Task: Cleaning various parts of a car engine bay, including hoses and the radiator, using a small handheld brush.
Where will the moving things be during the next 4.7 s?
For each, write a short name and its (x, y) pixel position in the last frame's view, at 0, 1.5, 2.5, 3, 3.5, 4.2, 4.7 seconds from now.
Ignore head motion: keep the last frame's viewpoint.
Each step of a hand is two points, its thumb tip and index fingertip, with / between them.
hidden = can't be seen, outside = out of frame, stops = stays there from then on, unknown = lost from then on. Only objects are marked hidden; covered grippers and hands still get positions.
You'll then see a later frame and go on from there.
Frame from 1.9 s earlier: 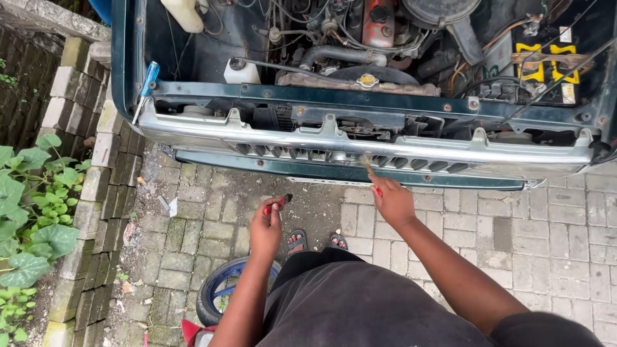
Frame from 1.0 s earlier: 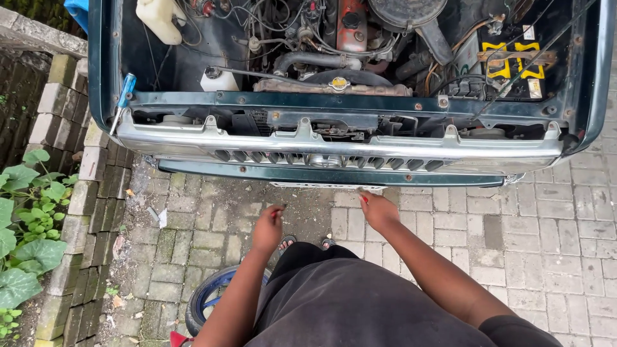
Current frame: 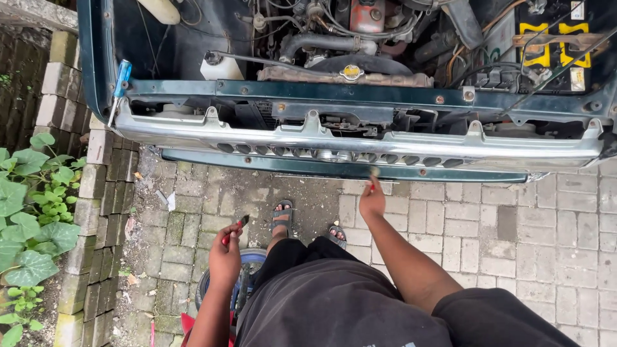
red brush with black bristles: (234, 229) (163, 152) (147, 143) (157, 154) (120, 132) (142, 130) (158, 121)
wooden brush with red tip: (373, 180) (256, 173) (211, 161) (193, 167) (190, 146) (205, 130) (260, 131)
left hand: (233, 235)/(239, 228) (159, 156)/(171, 152) (140, 148)/(149, 143) (152, 155)/(161, 153) (119, 139)/(127, 135) (138, 133)/(148, 130) (154, 122)/(163, 121)
right hand: (372, 183)/(372, 176) (255, 175)/(253, 172) (215, 168)/(214, 161) (199, 169)/(196, 162) (196, 150)/(194, 144) (210, 122)/(207, 124) (263, 133)/(261, 129)

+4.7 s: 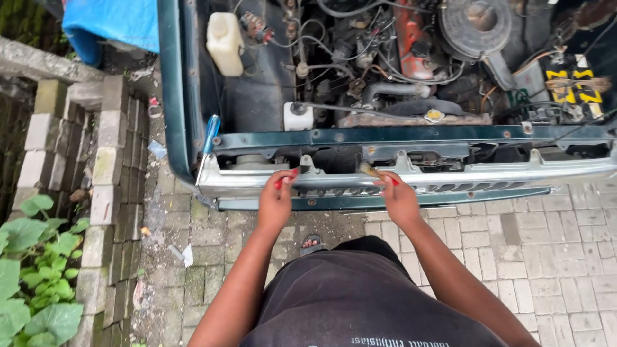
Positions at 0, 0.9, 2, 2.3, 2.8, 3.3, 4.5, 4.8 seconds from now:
red brush with black bristles: (289, 176) (398, 152) (435, 158) (431, 165) (443, 162) (454, 154) (470, 138) (455, 132)
wooden brush with red tip: (380, 175) (432, 163) (588, 163) (547, 157) (582, 114) (575, 108) (528, 110) (539, 105)
left hand: (286, 178)/(293, 175) (394, 155)/(402, 153) (436, 158)/(436, 157) (434, 168)/(437, 164) (447, 161)/(444, 160) (457, 155)/(454, 154) (467, 142)/(470, 138) (451, 135)/(455, 132)
right hand: (388, 177)/(377, 173) (436, 171)/(430, 169) (597, 171)/(585, 165) (566, 160)/(544, 158) (588, 123)/(577, 114) (575, 115)/(569, 109) (548, 108)/(526, 110) (546, 108)/(531, 107)

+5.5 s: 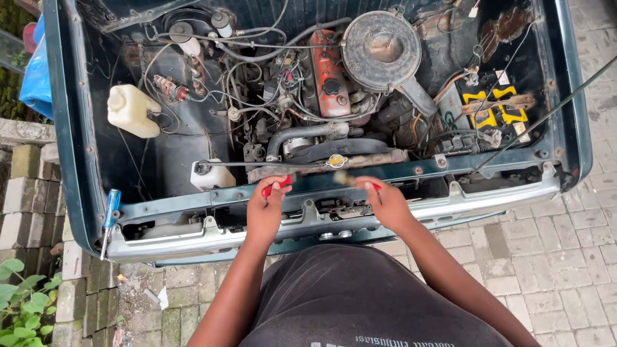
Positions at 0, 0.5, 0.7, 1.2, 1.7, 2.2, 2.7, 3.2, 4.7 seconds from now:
red brush with black bristles: (280, 184) (255, 194) (262, 192) (268, 201) (259, 201) (247, 200) (242, 207) (289, 205) (318, 204)
wooden brush with red tip: (357, 181) (372, 189) (340, 212) (380, 191) (364, 201) (382, 220) (385, 187) (375, 193) (396, 191)
left hand: (273, 184)/(285, 179) (249, 195)/(262, 190) (258, 191)/(271, 187) (271, 200)/(282, 195) (262, 198)/(274, 194) (251, 198)/(262, 193) (242, 197)/(254, 186) (291, 202)/(303, 194) (320, 202)/(333, 200)
right hand: (371, 182)/(361, 178) (376, 194)/(370, 190) (358, 206)/(345, 208) (380, 197)/(393, 169) (363, 206)/(361, 182) (382, 187)/(373, 188) (403, 174)/(383, 183) (373, 194)/(370, 192) (398, 195)/(394, 190)

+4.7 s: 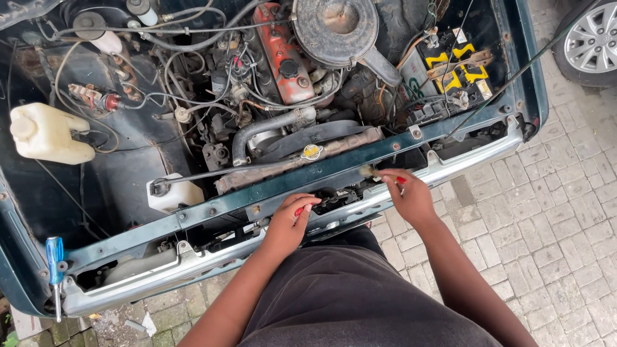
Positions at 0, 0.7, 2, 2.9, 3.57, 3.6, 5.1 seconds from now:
wooden brush with red tip: (382, 175) (386, 168) (385, 169) (384, 166) (381, 169) (380, 168) (395, 167)
left hand: (307, 205)/(319, 200) (305, 201)/(315, 195) (302, 201)/(312, 194) (298, 201)/(307, 195) (300, 201)/(309, 194) stops
right hand: (385, 179)/(379, 175) (386, 161)/(392, 178) (383, 163)/(386, 172) (374, 157)/(380, 172) (378, 167)/(380, 167) (378, 167)/(382, 169) (396, 168)/(397, 167)

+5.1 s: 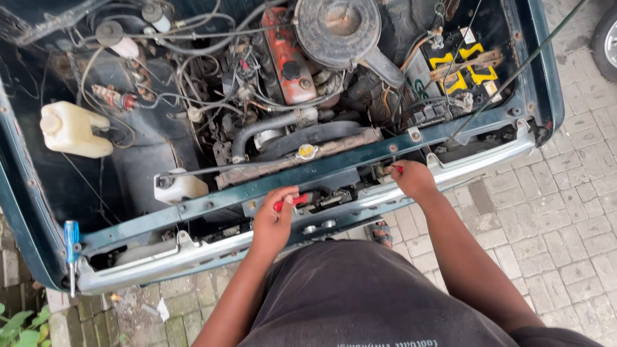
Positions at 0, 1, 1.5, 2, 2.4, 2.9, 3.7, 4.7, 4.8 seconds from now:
red brush with black bristles: (294, 201) (353, 205) (352, 210) (350, 209) (348, 207) (350, 206) (342, 202) (335, 207) (333, 205)
wooden brush with red tip: (390, 170) (394, 170) (397, 171) (382, 175) (411, 163) (416, 163) (386, 174) (399, 176) (406, 177)
left hand: (286, 197)/(297, 189) (343, 201)/(350, 192) (340, 205)/(349, 195) (340, 209)/(349, 199) (339, 207)/(348, 197) (340, 204)/(348, 195) (329, 201)/(337, 190) (323, 203)/(331, 194) (320, 203)/(328, 194)
right hand: (391, 170)/(394, 170) (399, 173)/(391, 167) (400, 176)/(398, 170) (394, 183)/(388, 173) (415, 169)/(414, 163) (422, 163)/(418, 162) (392, 177)/(385, 171) (404, 187)/(396, 178) (413, 185)/(404, 177)

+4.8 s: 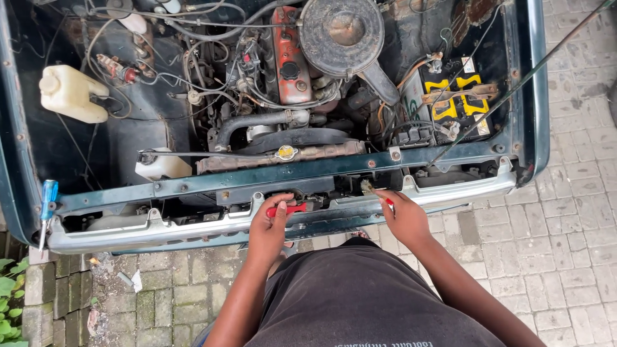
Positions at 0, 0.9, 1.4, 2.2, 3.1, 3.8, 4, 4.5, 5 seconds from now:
red brush with black bristles: (292, 208) (297, 197) (302, 193) (282, 197) (290, 182) (284, 171) (278, 169) (276, 173) (245, 168)
wooden brush with red tip: (378, 194) (389, 182) (392, 179) (403, 188) (343, 179) (360, 163) (374, 156) (353, 175) (331, 174)
left hand: (280, 204)/(290, 196) (285, 191)/(297, 184) (291, 187)/(302, 179) (272, 174)/(285, 172) (288, 191)/(295, 190) (282, 181)/(294, 175) (286, 175)/(292, 166) (280, 173)/(288, 167) (242, 164)/(256, 161)
right hand: (383, 202)/(376, 193) (393, 191)/(391, 179) (388, 188)/(384, 176) (408, 171)/(395, 182) (346, 188)/(341, 189) (355, 158)/(351, 175) (370, 147)/(367, 169) (349, 175)/(340, 167) (327, 175)/(323, 175)

